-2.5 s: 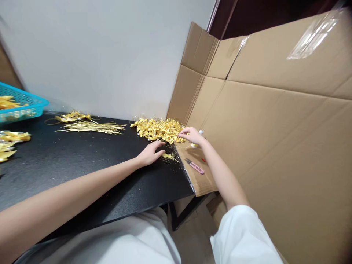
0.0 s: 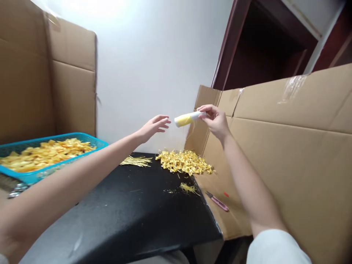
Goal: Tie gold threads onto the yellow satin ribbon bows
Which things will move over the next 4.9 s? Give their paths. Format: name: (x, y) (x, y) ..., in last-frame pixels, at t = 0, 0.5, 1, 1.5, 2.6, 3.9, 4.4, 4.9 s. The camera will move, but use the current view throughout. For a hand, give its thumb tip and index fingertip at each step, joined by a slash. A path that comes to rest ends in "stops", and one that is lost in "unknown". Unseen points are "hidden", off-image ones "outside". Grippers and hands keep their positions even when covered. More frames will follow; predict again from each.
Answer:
cone spool of gold thread: (189, 118) (158, 127) (144, 137) (141, 139) (138, 139) (147, 134) (143, 129) (132, 126)
left hand: (168, 121)/(170, 121) (153, 133)/(152, 124) (135, 136)/(139, 136) (134, 135)/(136, 138) (131, 136)/(133, 138) (143, 134)/(141, 131) (139, 128)/(137, 126) (128, 125)/(126, 123)
right hand: (199, 117)/(200, 114) (165, 137)/(172, 132) (141, 178)/(147, 186) (150, 177)/(148, 168) (156, 170)/(157, 173) (159, 136)/(160, 139) (139, 174)/(144, 168) (156, 157)/(157, 166)

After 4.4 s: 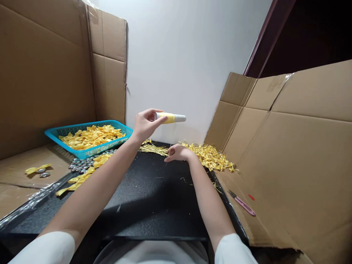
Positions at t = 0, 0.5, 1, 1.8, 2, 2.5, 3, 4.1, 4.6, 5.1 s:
cone spool of gold thread: (171, 118) (160, 115) (167, 127) (171, 125) (170, 125) (168, 124) (170, 125) (166, 121) (171, 126) (174, 146)
left hand: (167, 117)/(164, 115) (156, 114)/(154, 112) (163, 125)/(162, 124) (167, 122)/(165, 121) (166, 122)/(164, 122) (164, 120)/(162, 121) (166, 122)/(164, 122) (162, 118)/(161, 118) (166, 121)/(165, 123) (173, 136)/(171, 141)
right hand: (163, 163)/(168, 157) (183, 148)/(181, 157) (218, 120)/(207, 133) (176, 130)/(175, 133) (186, 129)/(185, 132) (209, 130)/(209, 137) (169, 135)/(171, 138) (175, 152)/(176, 152) (157, 167)/(160, 166) (167, 148)/(172, 149)

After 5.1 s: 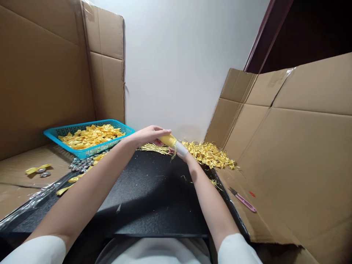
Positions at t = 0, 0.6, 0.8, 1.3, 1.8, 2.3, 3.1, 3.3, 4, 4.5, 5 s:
cone spool of gold thread: (173, 144) (171, 137) (171, 126) (168, 137) (164, 152) (163, 135) (161, 139) (163, 137) (163, 131) (168, 137) (174, 133)
left hand: (173, 134)/(170, 139) (170, 133)/(164, 134) (167, 122)/(164, 124) (166, 127)/(165, 131) (169, 143)/(166, 143) (163, 126)/(159, 129) (163, 128)/(161, 131) (162, 127)/(161, 131) (158, 121)/(155, 126) (161, 125)/(162, 131) (171, 131)/(168, 128)
right hand: (166, 146)/(171, 148) (178, 136)/(179, 139) (169, 137)/(170, 139) (162, 142)/(164, 140) (162, 149)/(163, 149) (182, 130)/(182, 129) (184, 125)/(185, 136) (185, 124)/(184, 135) (192, 119)/(193, 132) (200, 119)/(199, 130) (181, 133)/(184, 120)

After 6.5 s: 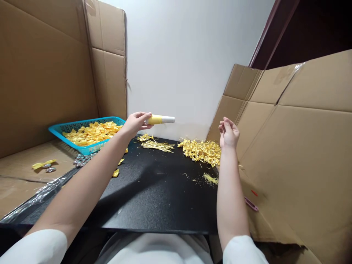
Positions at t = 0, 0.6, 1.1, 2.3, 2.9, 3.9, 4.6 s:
cone spool of gold thread: (160, 120) (174, 125) (173, 130) (172, 135) (174, 137) (171, 121) (171, 121)
left hand: (152, 114)/(150, 117) (168, 118)/(162, 122) (168, 123)/(164, 126) (170, 129)/(167, 128) (166, 135)/(165, 129) (165, 120)/(159, 117) (165, 121)/(160, 117)
right hand: (225, 119)/(223, 119) (168, 132)/(170, 137) (192, 121)/(189, 130) (176, 136)/(177, 136) (189, 130)/(186, 133) (169, 132)/(168, 134) (186, 142)/(187, 148)

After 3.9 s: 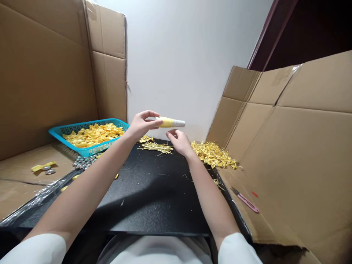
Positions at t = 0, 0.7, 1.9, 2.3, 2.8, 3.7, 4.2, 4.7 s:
cone spool of gold thread: (170, 122) (171, 123) (167, 123) (167, 124) (170, 130) (169, 135) (166, 134) (166, 140)
left hand: (164, 122)/(159, 118) (164, 122)/(160, 119) (159, 120)/(156, 118) (162, 123)/(158, 119) (163, 130)/(161, 123) (164, 133)/(163, 127) (161, 129)/(160, 124) (162, 131)/(164, 127)
right hand: (168, 133)/(168, 135) (186, 143)/(186, 150) (202, 118)/(203, 132) (234, 115)/(221, 129) (177, 134)/(180, 134) (174, 138)/(176, 139) (178, 139)/(180, 141) (170, 144)/(173, 145)

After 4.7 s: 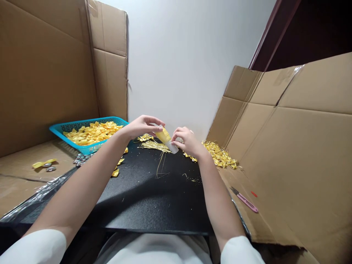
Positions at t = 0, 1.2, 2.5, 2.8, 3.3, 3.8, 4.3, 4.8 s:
cone spool of gold thread: (167, 139) (160, 124) (161, 120) (153, 116) (158, 120) (167, 128) (175, 125) (174, 125)
left hand: (163, 130)/(165, 126) (153, 113)/(152, 118) (152, 109)/(151, 115) (143, 107)/(143, 113) (149, 110)/(148, 115) (163, 116)/(159, 122) (164, 131)/(164, 119) (164, 131)/(164, 121)
right hand: (171, 143)/(173, 145) (180, 143)/(184, 145) (176, 134)/(179, 143) (190, 139)/(196, 146) (213, 122)/(215, 125) (166, 135)/(169, 128) (179, 132)/(181, 123) (186, 126)/(184, 127)

